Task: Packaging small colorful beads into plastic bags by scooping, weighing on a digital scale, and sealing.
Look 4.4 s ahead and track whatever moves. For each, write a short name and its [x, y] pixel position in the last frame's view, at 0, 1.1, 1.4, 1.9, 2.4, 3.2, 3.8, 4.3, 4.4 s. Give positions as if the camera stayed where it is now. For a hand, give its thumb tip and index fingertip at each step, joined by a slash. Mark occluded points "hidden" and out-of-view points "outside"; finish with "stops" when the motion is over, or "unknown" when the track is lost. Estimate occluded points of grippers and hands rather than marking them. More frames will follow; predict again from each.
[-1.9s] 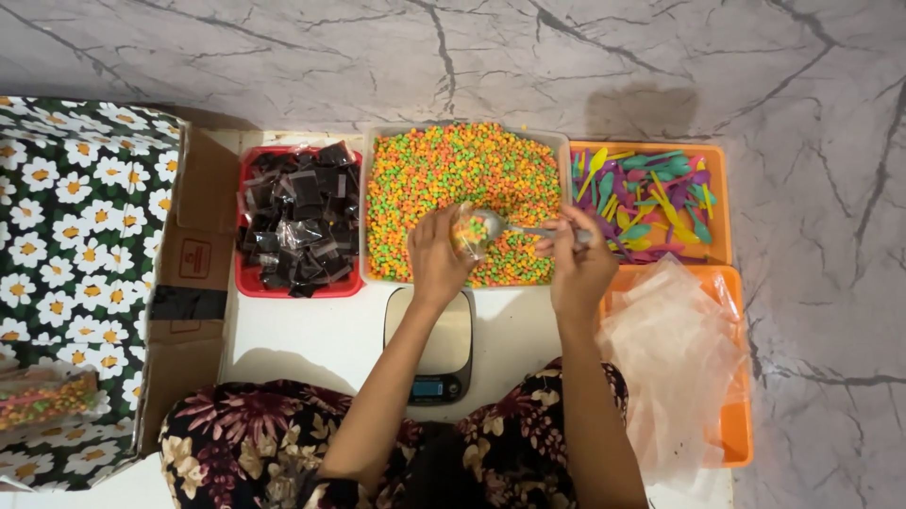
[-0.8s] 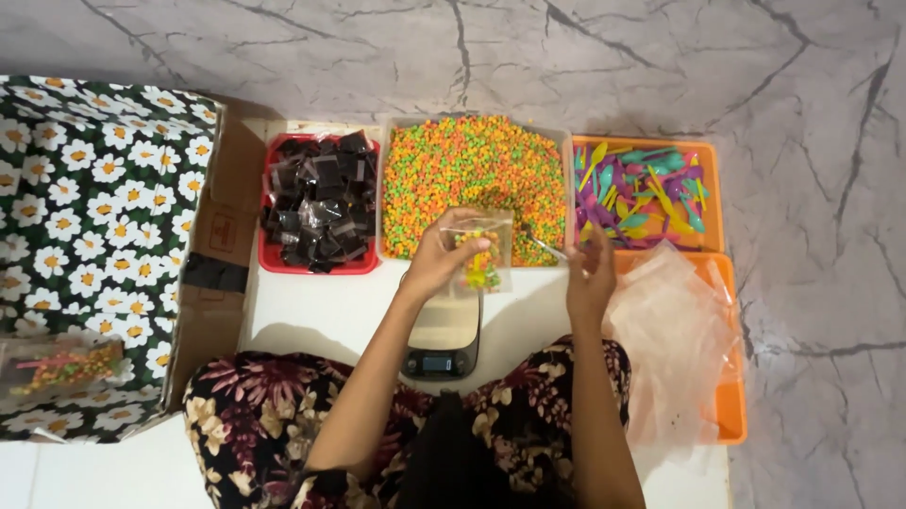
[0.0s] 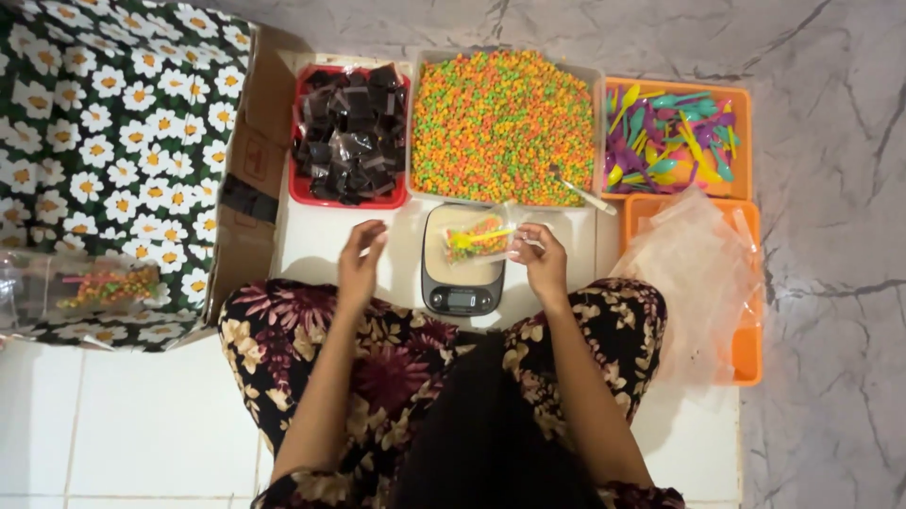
clear plastic bag with beads and yellow spoon: [478, 240] [469, 247] [469, 247] [470, 246] [421, 255] [349, 234] [307, 214] stops
left hand: [383, 235]/[381, 221] [373, 261]/[370, 267] [371, 260]/[370, 265] [376, 262]/[376, 256] [425, 268]/[412, 232] [374, 258]/[370, 220] [342, 221]/[327, 202] stops
right hand: [517, 241]/[520, 227] [520, 251]/[526, 240] [521, 251]/[526, 240] [505, 248]/[511, 240] [453, 255]/[450, 247] [367, 234]/[366, 237] [388, 177]/[381, 168] [342, 155]/[319, 136] [344, 155]/[323, 139]

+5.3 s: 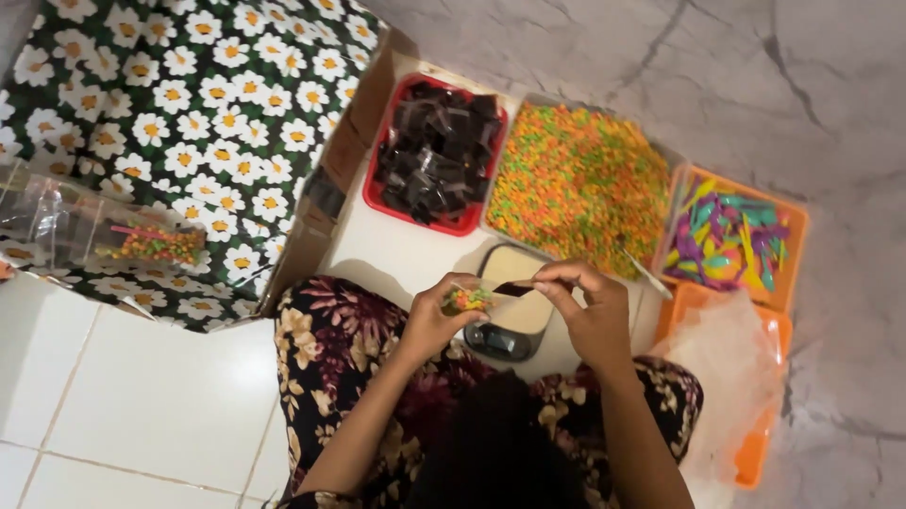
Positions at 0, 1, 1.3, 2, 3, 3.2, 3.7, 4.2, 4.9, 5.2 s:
clear plastic bag with beads and yellow spoon: [469, 298] [587, 399] [597, 408] [608, 427] [618, 463] [619, 463] [621, 453] [618, 440] [596, 397] [605, 401]
small dark sachet: [512, 288] [582, 379] [589, 388] hidden hidden hidden hidden hidden hidden hidden
left hand: [490, 319]/[480, 279] [560, 371]/[580, 353] [572, 377]/[590, 367] [603, 394]/[606, 390] [609, 432]/[607, 419] [610, 432]/[607, 420] [609, 425]/[610, 414] [606, 417]/[607, 404] [581, 390]/[581, 376] [589, 393]/[587, 380]
right hand: [536, 283]/[536, 275] [601, 381]/[585, 391] [607, 390]/[590, 384] [602, 404]/[577, 395] [613, 425]/[628, 399] [611, 427]/[629, 400] [612, 420]/[633, 397] [609, 408]/[640, 388] [591, 380]/[617, 353] [593, 384]/[623, 355]

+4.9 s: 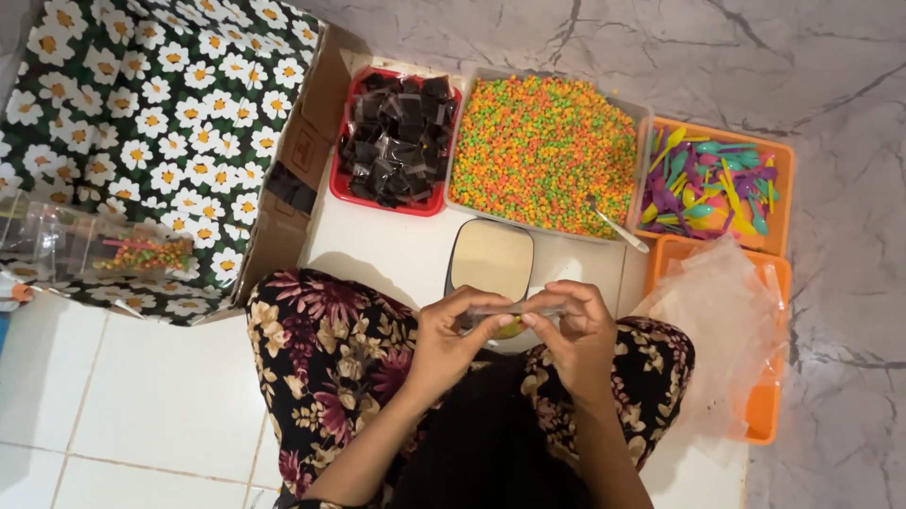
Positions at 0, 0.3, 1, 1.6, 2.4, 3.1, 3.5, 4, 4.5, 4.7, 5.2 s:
clear plastic bag with beads and yellow spoon: [511, 320] [516, 321] [515, 318] [418, 268] [144, 246] [188, 263] [162, 268] [157, 262] [165, 260] stops
left hand: [510, 322]/[508, 308] [515, 323]/[511, 310] [510, 315]/[510, 300] [405, 255]/[408, 249] [110, 265]/[105, 253] [239, 246]/[230, 232] [209, 268]/[194, 251] [212, 259]/[190, 230] [222, 251]/[202, 215] [277, 242]/[245, 206] [408, 296]/[406, 265]
right hand: [525, 315]/[546, 286] [525, 317]/[551, 286] [528, 311]/[559, 274] [559, 287]/[566, 267] [551, 274]/[556, 270] [550, 270]/[554, 264] [550, 274]/[555, 268] [544, 273]/[547, 265] [541, 276]/[542, 268] [544, 282]/[544, 266] [588, 278]/[590, 268]

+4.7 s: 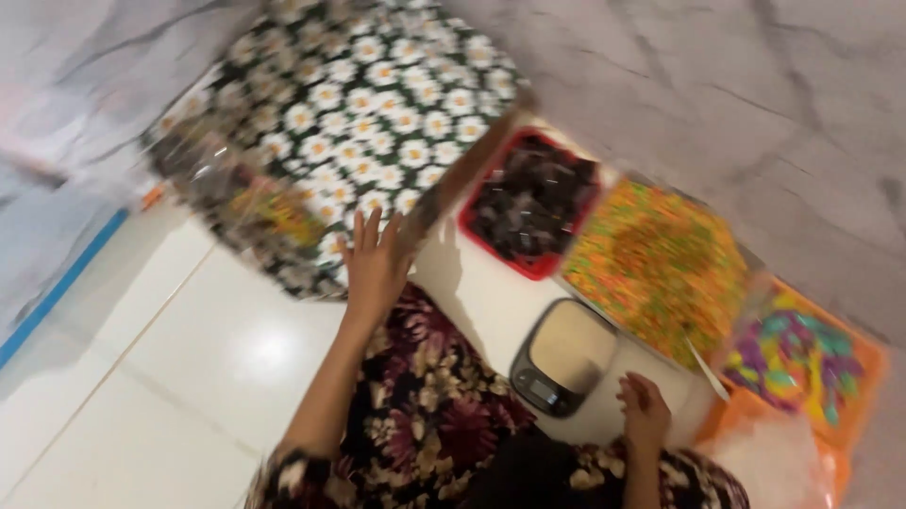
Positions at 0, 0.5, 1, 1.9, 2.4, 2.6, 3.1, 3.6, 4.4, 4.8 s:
left hand: [408, 257]/[397, 216] [494, 350]/[503, 320] [472, 344]/[482, 316] [516, 387]/[526, 356] outside outside outside/[720, 463] outside/[712, 464] outside/[698, 471] outside/[758, 477]
right hand: [628, 390]/[632, 374] [686, 412]/[690, 402] outside outside outside outside outside outside outside outside/[767, 492]

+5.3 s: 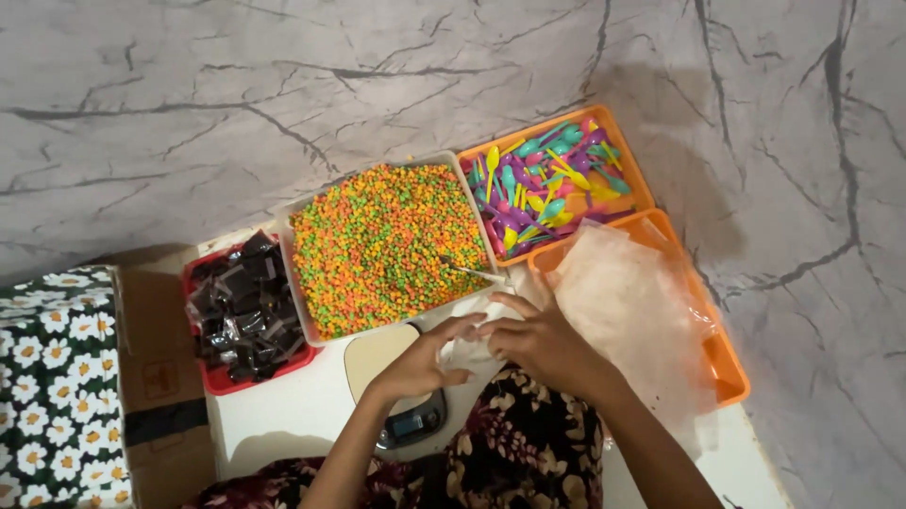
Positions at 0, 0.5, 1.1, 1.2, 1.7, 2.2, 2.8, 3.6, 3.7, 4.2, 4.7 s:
metal spoon: [474, 271] [474, 271] [474, 271] [474, 271] [474, 271] [474, 271] [474, 271] [460, 256] [459, 255] [458, 228] [391, 258]
clear plastic bag: [467, 351] [474, 296] [494, 261] [496, 263] [476, 282] [431, 347] [389, 350] [372, 329] [372, 324] [373, 287] [387, 270]
small purple plastic spoon: hidden hidden [592, 214] [593, 214] [521, 263] [428, 353] [388, 350] [373, 335] hidden hidden hidden
left hand: [471, 381]/[484, 318] [492, 327]/[487, 287] [524, 285]/[497, 230] [528, 287]/[506, 234] [490, 305]/[479, 260] [463, 369]/[450, 308] [408, 361]/[388, 319] [409, 341]/[366, 304] [408, 333]/[366, 293] [399, 291]/[358, 261] [413, 275]/[371, 241]
right hand: [487, 355]/[501, 353] [507, 281]/[505, 258] [554, 226]/[556, 229] [553, 226]/[555, 228] [555, 265]/[552, 260] [423, 347]/[438, 352] [432, 308]/[427, 299] [482, 244]/[476, 238] [484, 241]/[480, 233] [508, 209]/[504, 192] [419, 248]/[406, 220]

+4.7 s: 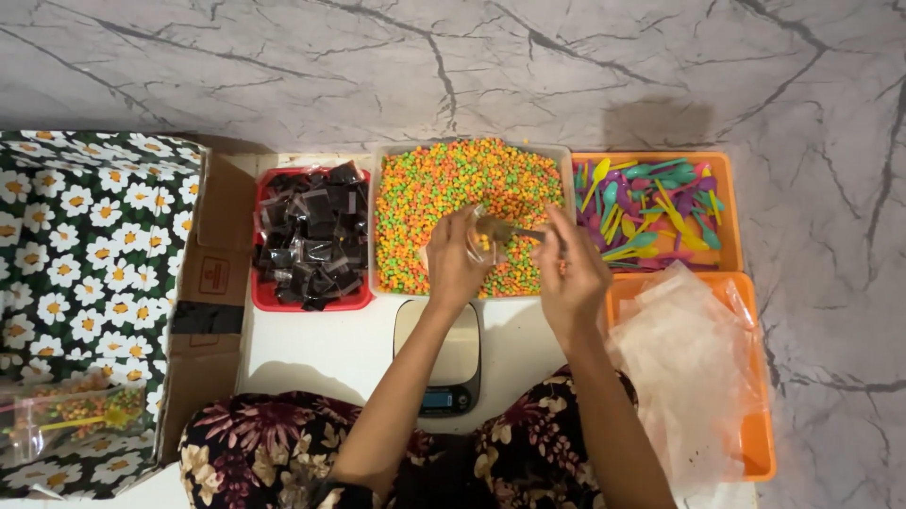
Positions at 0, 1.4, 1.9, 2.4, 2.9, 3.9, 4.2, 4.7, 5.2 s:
metal spoon: [527, 233] [522, 238] [554, 248] [554, 224] [568, 232] [544, 271] stops
clear plastic bag: [481, 240] [486, 232] [457, 246] [465, 241] [472, 231] [444, 309] [415, 338] [428, 336] [437, 329]
small purple plastic spoon: hidden hidden hidden hidden hidden [443, 327] [414, 351] [425, 340] [436, 329]
left hand: [504, 255]/[477, 206] [506, 250]/[476, 202] [484, 260]/[452, 212] [487, 260]/[456, 209] [501, 245]/[465, 193] [429, 299]/[430, 250] [411, 328]/[407, 283] [312, 344]/[302, 315] [315, 364]/[307, 344]
right hand: [554, 233]/[556, 201] [544, 241]/[541, 214] [583, 243]/[582, 230] [611, 221]/[611, 205] [617, 256]/[623, 233] [453, 324]/[483, 267] [437, 343]/[443, 297] [463, 329]/[474, 313] [475, 332]/[484, 323]

